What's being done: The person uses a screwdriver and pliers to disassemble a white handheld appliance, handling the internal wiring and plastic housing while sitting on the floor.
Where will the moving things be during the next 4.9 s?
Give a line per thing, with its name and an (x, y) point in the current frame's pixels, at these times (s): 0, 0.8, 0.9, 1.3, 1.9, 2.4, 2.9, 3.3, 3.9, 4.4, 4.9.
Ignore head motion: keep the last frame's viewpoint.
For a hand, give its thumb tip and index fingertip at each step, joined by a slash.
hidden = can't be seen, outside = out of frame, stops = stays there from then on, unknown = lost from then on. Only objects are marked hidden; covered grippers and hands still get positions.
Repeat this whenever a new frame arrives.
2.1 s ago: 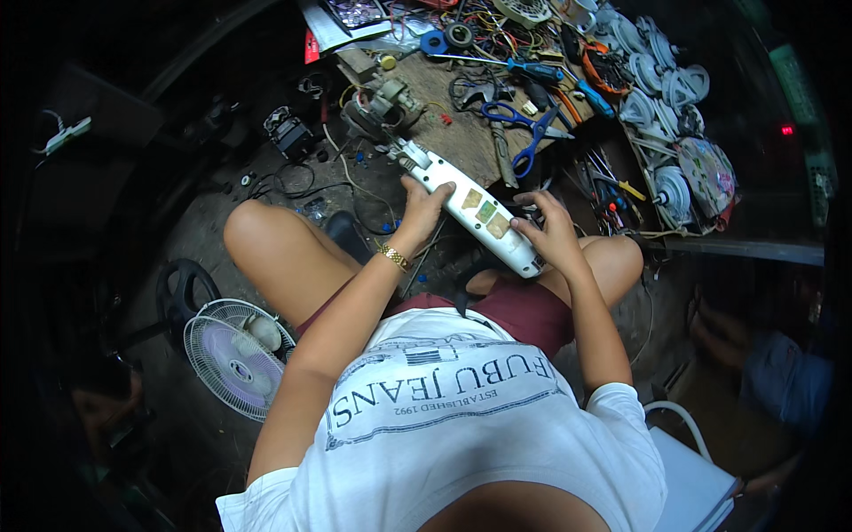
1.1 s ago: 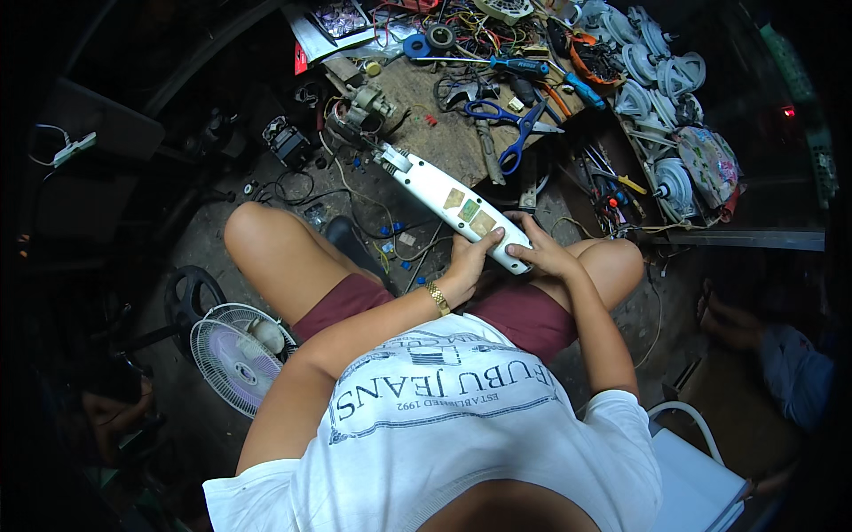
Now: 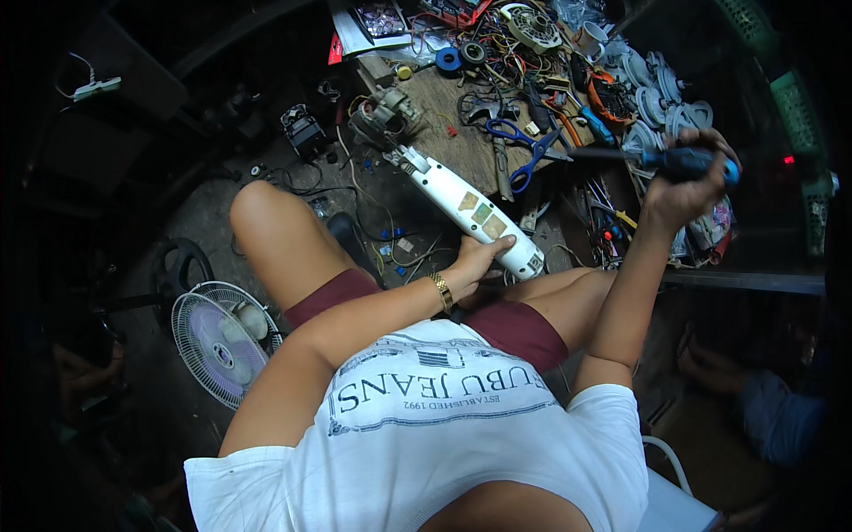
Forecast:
blue and black screwdriver: (655, 160) (555, 182) (545, 180) (507, 257) (503, 186) (513, 219) (506, 188) (515, 179) (534, 210) (511, 234) (494, 189)
right hand: (728, 158)/(720, 146) (599, 151)/(597, 129) (585, 154)/(584, 126) (502, 308)/(496, 247) (508, 174)/(505, 142) (544, 227)/(534, 200) (538, 188)/(524, 144) (539, 169)/(533, 132) (566, 230)/(564, 197) (551, 273)/(530, 255) (504, 204)/(487, 166)

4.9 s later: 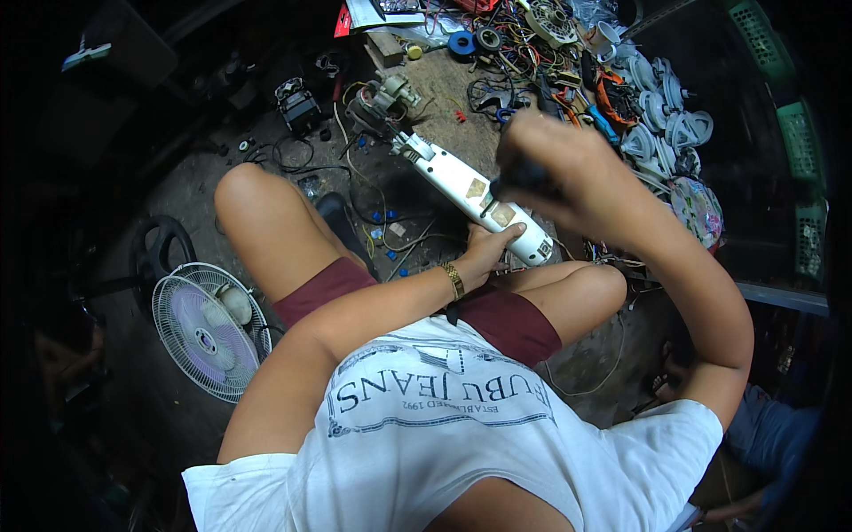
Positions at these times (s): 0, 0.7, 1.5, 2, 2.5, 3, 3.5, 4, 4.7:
blue and black screwdriver: (510, 186) (531, 194) (535, 200) (529, 198) (529, 202) (528, 200) (519, 198) (516, 196) (530, 209)
right hand: (522, 204)/(510, 164) (562, 196)/(545, 163) (569, 211)/(552, 166) (569, 205)/(553, 169) (563, 207)/(556, 175) (562, 204)/(546, 159) (560, 206)/(557, 172) (562, 208)/(555, 170) (571, 217)/(566, 175)

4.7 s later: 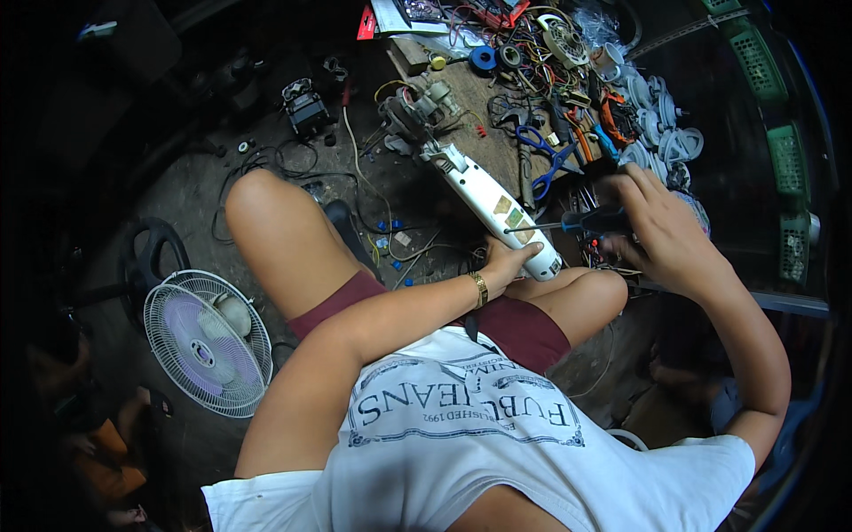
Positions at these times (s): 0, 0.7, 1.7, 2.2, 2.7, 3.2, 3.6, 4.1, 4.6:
blue and black screwdriver: (576, 223) (579, 241) (575, 252) (582, 250) (584, 254) (582, 240) (600, 251) (591, 243) (601, 238)
left hand: (543, 243)/(509, 229) (538, 247)/(504, 229) (532, 251)/(499, 230) (505, 215)/(498, 224) (507, 216)/(504, 224) (506, 215)/(502, 225) (504, 215)/(496, 224) (502, 217)/(499, 225) (484, 231)/(471, 222)
right hand: (611, 231)/(610, 195) (598, 251)/(609, 219) (588, 250)/(595, 238) (601, 262)/(610, 234) (604, 268)/(600, 245) (601, 246)/(599, 224) (592, 254)/(596, 220) (592, 255)/(588, 218) (601, 236)/(596, 213)

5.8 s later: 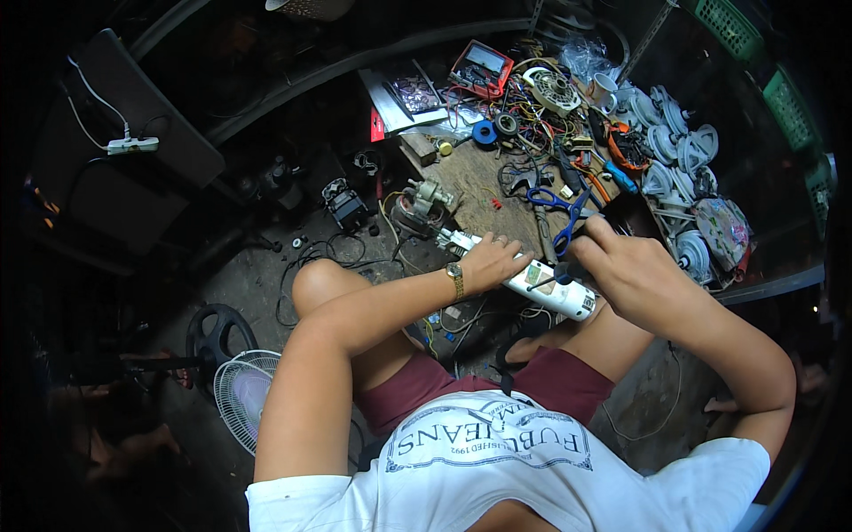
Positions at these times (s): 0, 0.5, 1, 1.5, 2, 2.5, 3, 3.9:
white fan stand housing with motor: (513, 267) (514, 267) (493, 247) stops
blue and black screwdriver: (566, 271) (568, 279) (576, 156) (551, 156) stops
yellow knob bolt: (446, 148) (446, 148) (446, 148) (444, 141) (579, 207) (603, 235) (587, 252) (583, 260)
left hand: (508, 268)/(531, 251) (504, 276)/(534, 250) (480, 253)/(506, 225) (483, 255)/(508, 223) (493, 271)/(512, 223) (550, 279)/(563, 240) (552, 277)/(564, 241) (554, 271)/(565, 241)
right hand: (600, 275)/(584, 250) (578, 272)/(584, 241) (590, 166)/(602, 165) (451, 155)/(445, 143) (585, 208)/(581, 205) (600, 243)/(596, 228) (585, 265)/(586, 247) (592, 280)/(596, 256)

